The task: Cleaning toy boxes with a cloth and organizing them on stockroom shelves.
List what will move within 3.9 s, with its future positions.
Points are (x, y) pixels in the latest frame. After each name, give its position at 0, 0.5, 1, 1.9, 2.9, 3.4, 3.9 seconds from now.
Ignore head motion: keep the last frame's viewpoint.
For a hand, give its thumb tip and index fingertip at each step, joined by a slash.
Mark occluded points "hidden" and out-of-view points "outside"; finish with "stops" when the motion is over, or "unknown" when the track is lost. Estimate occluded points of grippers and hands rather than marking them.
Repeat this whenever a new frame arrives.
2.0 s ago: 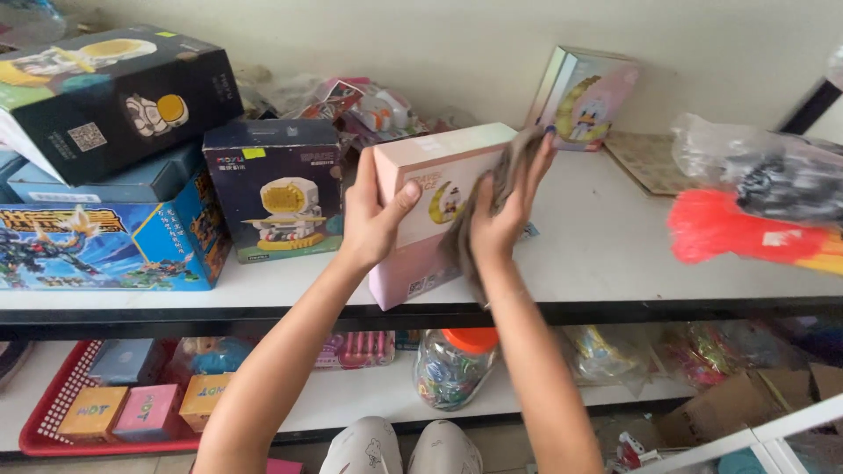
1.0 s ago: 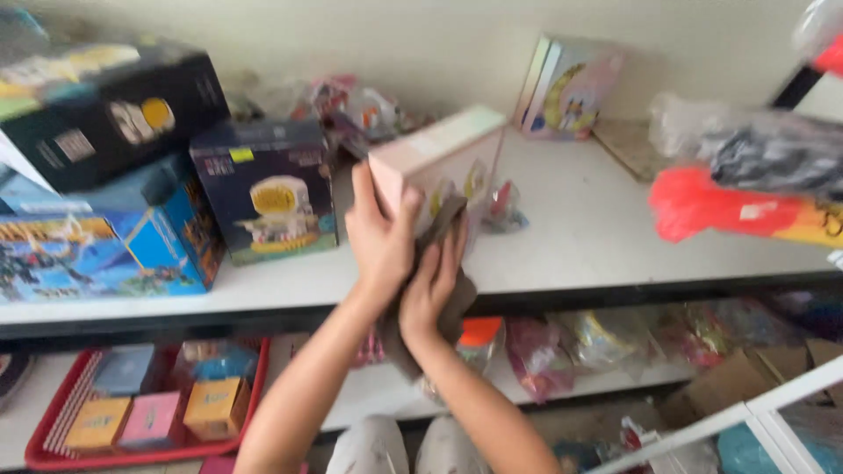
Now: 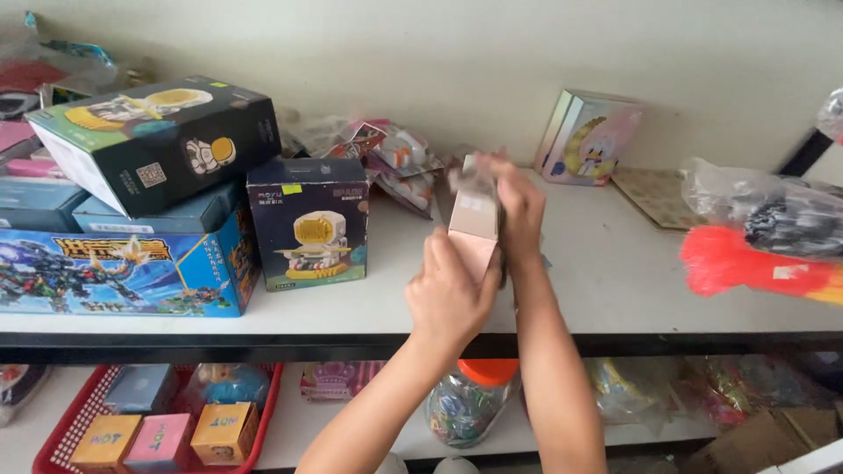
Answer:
pastel toy box with duck and moon picture: (474, 226) (448, 223) (431, 233) (556, 153) (613, 178) (609, 167) (598, 162)
gray-brown cleaning cloth: (477, 178) (471, 168) (460, 170) (484, 282) stops
left hand: (495, 258)/(440, 228) (490, 281)/(444, 229) (497, 267)/(449, 227) (490, 179)/(463, 138) (563, 200)/(550, 177) (566, 223)/(560, 202) (547, 220)/(547, 195)
right hand: (506, 179)/(477, 177) (499, 173)/(465, 169) (478, 229)/(463, 215) (592, 185)/(596, 158) (544, 230)/(613, 198) (557, 205)/(617, 191) (552, 204)/(603, 189)

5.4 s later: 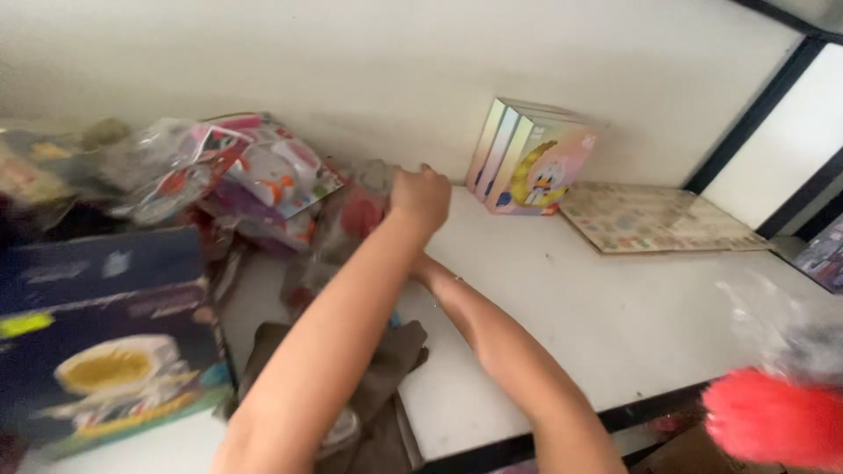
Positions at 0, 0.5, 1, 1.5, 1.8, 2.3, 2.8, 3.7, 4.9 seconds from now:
gray-brown cleaning cloth: (375, 388) (361, 386) (372, 362) (326, 399) stops
red toy figure in clear plastic bag: (349, 230) (366, 221) (368, 242) stops
left hand: (434, 201)/(430, 184) (389, 240)/(375, 236) (205, 429)/(184, 352) outside unknown
right hand: (400, 247)/(411, 218) (357, 380)/(359, 301) (245, 471)/(248, 362) outside outside outside outside outside outside

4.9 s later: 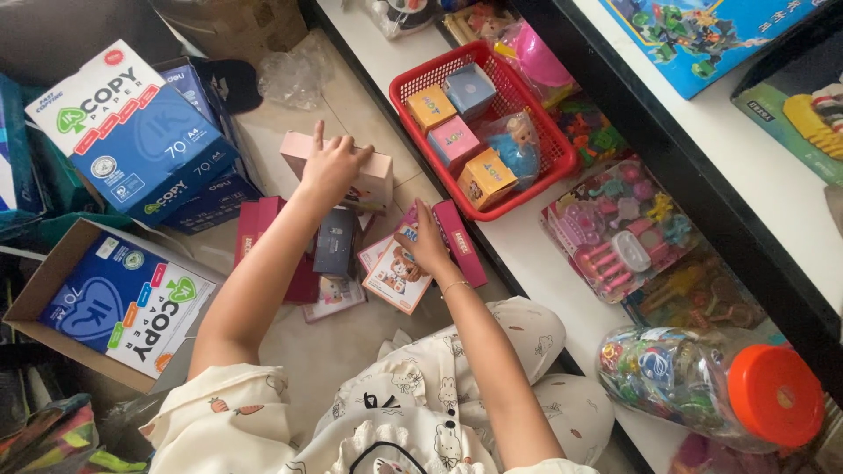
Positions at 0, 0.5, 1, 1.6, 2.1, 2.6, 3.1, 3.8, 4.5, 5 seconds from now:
gray-brown cleaning cloth: (835, 211) (835, 211) (835, 211) (767, 355) outside outside outside outside outside hidden
white and orange MODEL box with bear picture: (402, 270) (370, 270) stops
pink toy box with red-haired character: (337, 165) (454, 209) hidden outside outside outside outside outside outside hidden
left hand: (356, 178)/(371, 145) (440, 200)/(480, 162) (630, 252)/(613, 118) outside outside outside outside outside outside outside
right hand: (397, 237)/(419, 198) (451, 226)/(473, 198) (641, 311)/(681, 279) (831, 333)/outside outside outside outside outside outside unknown

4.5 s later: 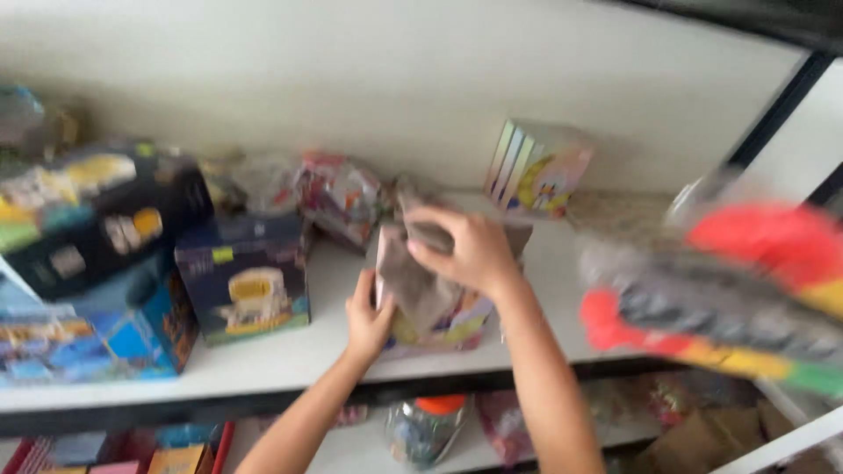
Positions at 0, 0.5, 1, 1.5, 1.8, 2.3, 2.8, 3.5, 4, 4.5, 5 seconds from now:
gray-brown cleaning cloth: (435, 263) (440, 166) hidden hidden hidden hidden hidden hidden hidden hidden hidden
pink toy box with red-haired character: (437, 296) (401, 312) (182, 307) hidden hidden hidden hidden hidden hidden hidden hidden
left hand: (395, 296)/(382, 273) (346, 323)/(330, 291) outside unknown
right hand: (411, 250)/(412, 221) (361, 155)/(374, 144) unknown

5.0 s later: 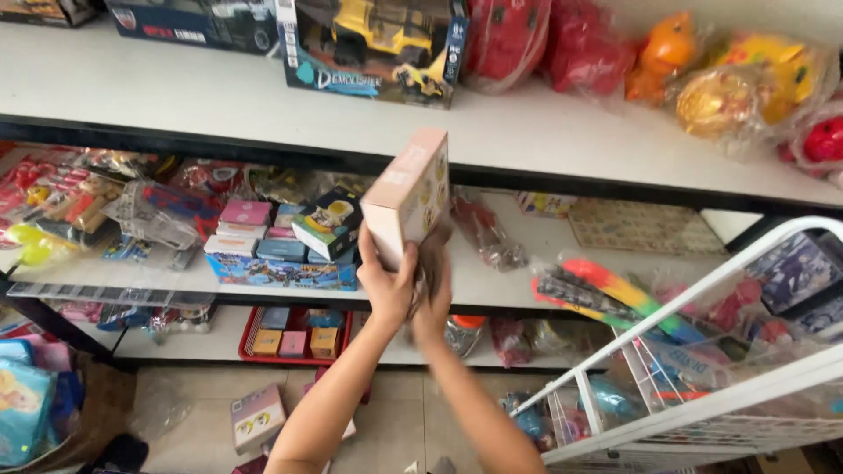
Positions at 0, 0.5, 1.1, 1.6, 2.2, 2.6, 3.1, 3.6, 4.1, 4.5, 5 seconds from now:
gray-brown cleaning cloth: (432, 263) (440, 220) (479, 292) (523, 299) (568, 235) (560, 256) (557, 257) (561, 251) (551, 258) (548, 239) (505, 269)
pink toy box with red-haired character: (408, 204) (423, 281) (440, 268) (475, 249) (544, 211) (560, 214) (567, 220) (567, 213) (566, 212) stops
left hand: (406, 241)/(366, 215) (429, 296)/(394, 260) (430, 309)/(431, 280) (441, 273)/(437, 253) (527, 213)/(517, 196) (559, 217)/(551, 199) (548, 232)/(546, 210) (548, 232)/(547, 212) (555, 214)/(556, 196) (544, 210)/(541, 199) (493, 231)/(478, 215)
right hand: (432, 249)/(450, 222) (448, 195)/(447, 188) (449, 298)/(468, 269) (509, 285)/(526, 274) (554, 236)/(574, 232) (562, 239)/(578, 234) (555, 245)/(578, 234) (553, 242)/(578, 228) (543, 247)/(549, 236) (545, 237)/(559, 233) (513, 254)/(522, 252)

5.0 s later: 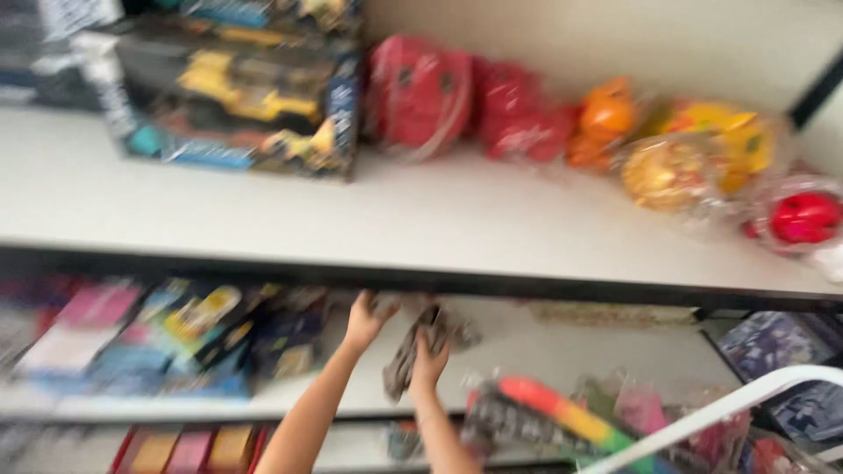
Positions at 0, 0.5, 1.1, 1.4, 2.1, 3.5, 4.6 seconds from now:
gray-brown cleaning cloth: (414, 350) (278, 365) outside outside outside outside outside
left hand: (396, 305)/(381, 285) (203, 384)/(162, 346) outside outside outside outside outside
right hand: (421, 332)/(435, 326) (275, 348)/(290, 319) outside outside outside outside outside

